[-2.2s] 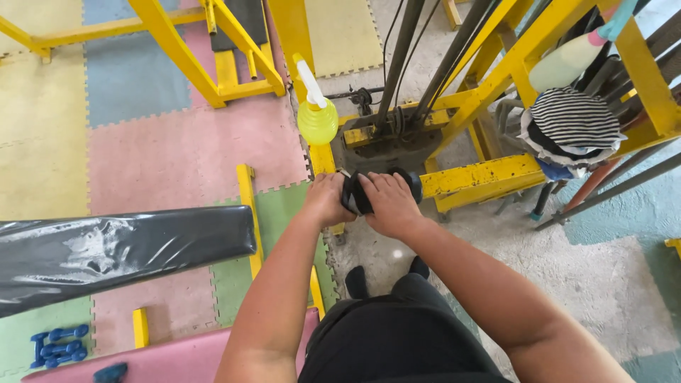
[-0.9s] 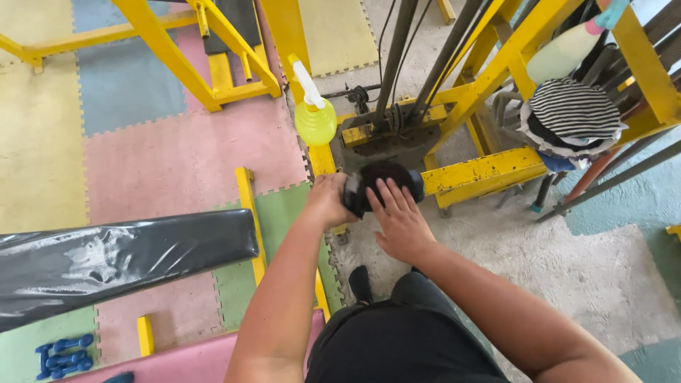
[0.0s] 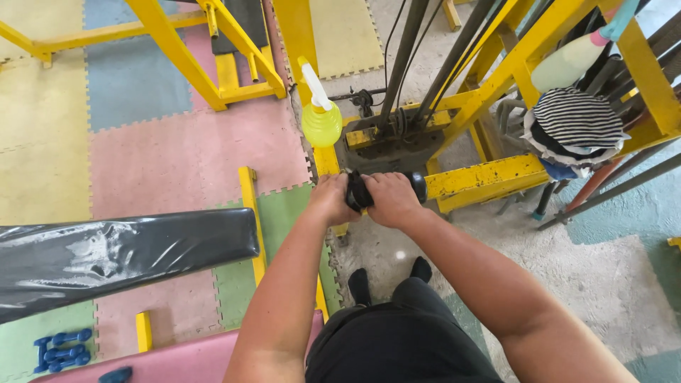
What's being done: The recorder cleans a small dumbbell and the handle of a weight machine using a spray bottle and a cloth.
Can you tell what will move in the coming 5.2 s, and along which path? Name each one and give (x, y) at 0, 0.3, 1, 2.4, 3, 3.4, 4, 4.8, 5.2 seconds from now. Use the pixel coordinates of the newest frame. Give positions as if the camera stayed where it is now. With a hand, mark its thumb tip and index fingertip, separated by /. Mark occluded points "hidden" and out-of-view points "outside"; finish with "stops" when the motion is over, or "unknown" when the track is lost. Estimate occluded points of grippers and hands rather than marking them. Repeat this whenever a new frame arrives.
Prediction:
small black dumbbell: (383, 189) (381, 191) (373, 194) (386, 190) (393, 179) (376, 181) (365, 191) (377, 183) (378, 172)
black cloth: (363, 190) (383, 183) (402, 183) (393, 188) (390, 153) (366, 156) (361, 180) (365, 165) (388, 181)
left hand: (356, 219)/(346, 186) (357, 221)/(351, 182) (360, 220)/(353, 181) (388, 209)/(372, 198) (393, 197)/(375, 192) (402, 202)/(387, 178) (378, 194)/(363, 172) (402, 189)/(370, 169) (396, 185)/(363, 157)
right hand: (372, 205)/(363, 170) (389, 220)/(377, 187) (401, 208)/(408, 173) (404, 182)/(395, 173) (412, 152)/(402, 145) (380, 155)/(371, 152) (373, 192)/(357, 160) (374, 160)/(369, 151) (392, 171)/(378, 166)

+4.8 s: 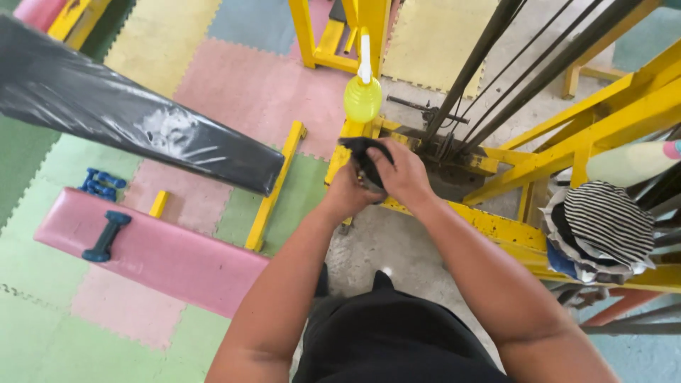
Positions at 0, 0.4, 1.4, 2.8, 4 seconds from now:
small black dumbbell: (370, 176) (376, 167) (353, 166) (356, 176) (349, 165)
black cloth: (364, 152) (387, 184) (365, 196) (374, 201) (384, 195)
left hand: (387, 192)/(372, 161) (385, 187)/(370, 147) (360, 185)/(356, 155) (361, 202)/(364, 154) (349, 163)/(322, 143)
right hand: (371, 150)/(376, 143) (396, 177)/(388, 168) (369, 197)/(374, 186) (377, 183)/(373, 174) (394, 216)/(387, 192)

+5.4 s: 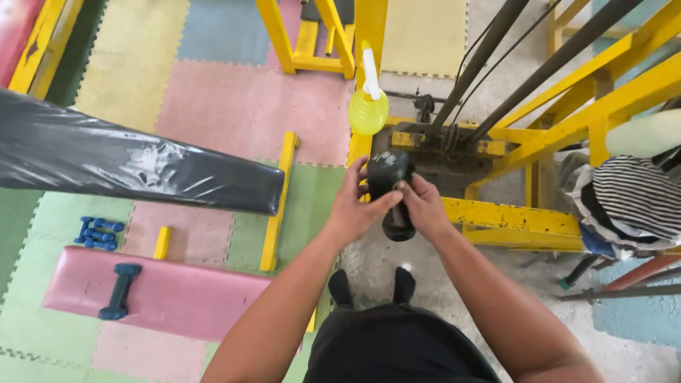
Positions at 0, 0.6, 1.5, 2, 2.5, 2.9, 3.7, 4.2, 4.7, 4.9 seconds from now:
small black dumbbell: (393, 194) (369, 199) (377, 179) (373, 182) (397, 181) (401, 183) (349, 320) outside outside outside
black cloth: (406, 177) (355, 186) (384, 215) (423, 204) (462, 199) (462, 199) (462, 199) (462, 199) hidden hidden
left hand: (396, 200)/(364, 160) (388, 207)/(375, 168) (393, 189)/(374, 169) (388, 183)/(371, 169) (415, 191)/(386, 175) (416, 199)/(378, 170) (353, 341)/(327, 327) outside outside outside
right hand: (402, 185)/(395, 185) (370, 183)/(372, 159) (388, 200)/(387, 185) (421, 238)/(413, 194) (395, 196)/(387, 180) (401, 187)/(388, 177) (365, 319)/(352, 313) outside outside outside

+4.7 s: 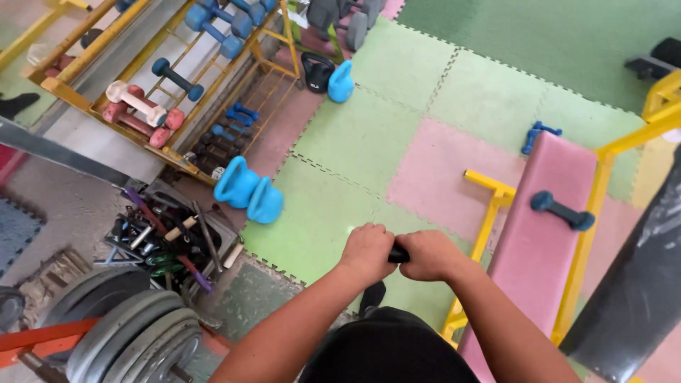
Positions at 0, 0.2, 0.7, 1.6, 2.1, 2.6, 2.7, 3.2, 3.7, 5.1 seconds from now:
small black dumbbell: (397, 253) (386, 209) (359, 121) (350, 18) outside outside outside outside outside outside
left hand: (390, 262)/(387, 249) (383, 224)/(377, 213) (363, 142)/(353, 134) (353, 45)/(345, 40) (359, 19)/(348, 16) outside outside outside outside outside
right hand: (408, 266)/(406, 255) (395, 222)/(393, 214) (372, 140)/(370, 135) (362, 40)/(361, 37) (368, 21)/(365, 19) outside outside outside outside outside

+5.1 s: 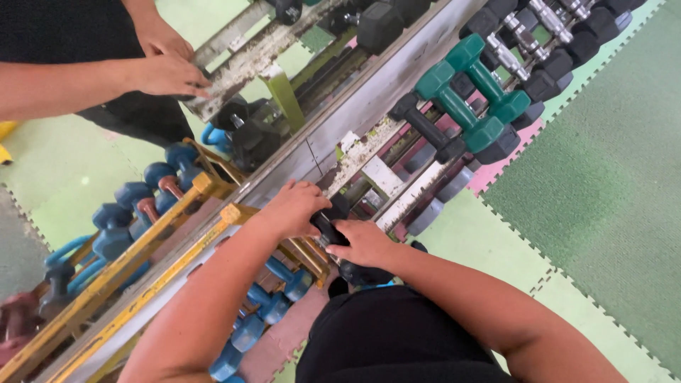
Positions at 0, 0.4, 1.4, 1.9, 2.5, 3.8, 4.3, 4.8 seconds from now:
small black dumbbell: (427, 128) (423, 146) (357, 233) (332, 207) (322, 158) (349, 143) (340, 152) (311, 181)
small black dumbbell: (330, 230) (291, 207) stops
left hand: (313, 240)/(328, 209) (411, 156)/(417, 136) (345, 228)/(349, 223) (321, 200)/(337, 190) (349, 198)/(363, 182) (356, 183)/(362, 143) (343, 170)/(355, 121) (301, 174)/(309, 162)
right hand: (330, 250)/(338, 229) (419, 154)/(424, 131) (355, 241)/(362, 218) (342, 212)/(348, 197) (391, 265)/(403, 245) (362, 202)/(384, 169) (339, 177)/(359, 117) (311, 205)/(322, 180)

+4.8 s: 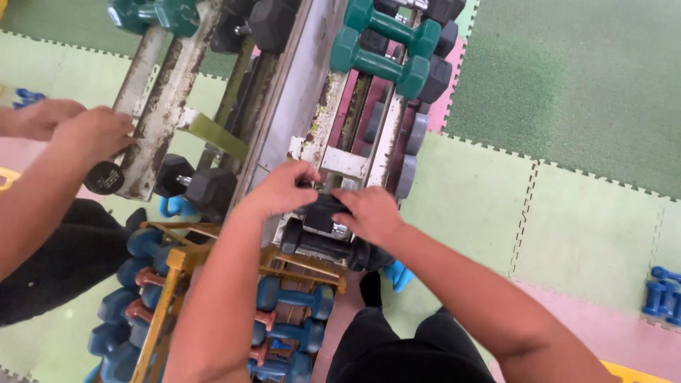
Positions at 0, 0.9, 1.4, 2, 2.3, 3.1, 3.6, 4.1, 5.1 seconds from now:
small black dumbbell: (328, 199) (354, 207) (354, 207) (354, 207) hidden hidden hidden hidden hidden
left hand: (313, 196)/(315, 182) (325, 191)/(323, 159) (424, 252)/(439, 198) outside outside outside outside outside outside
right hand: (335, 221)/(334, 193) (381, 177)/(378, 170) (442, 252)/(461, 220) outside outside outside outside outside outside

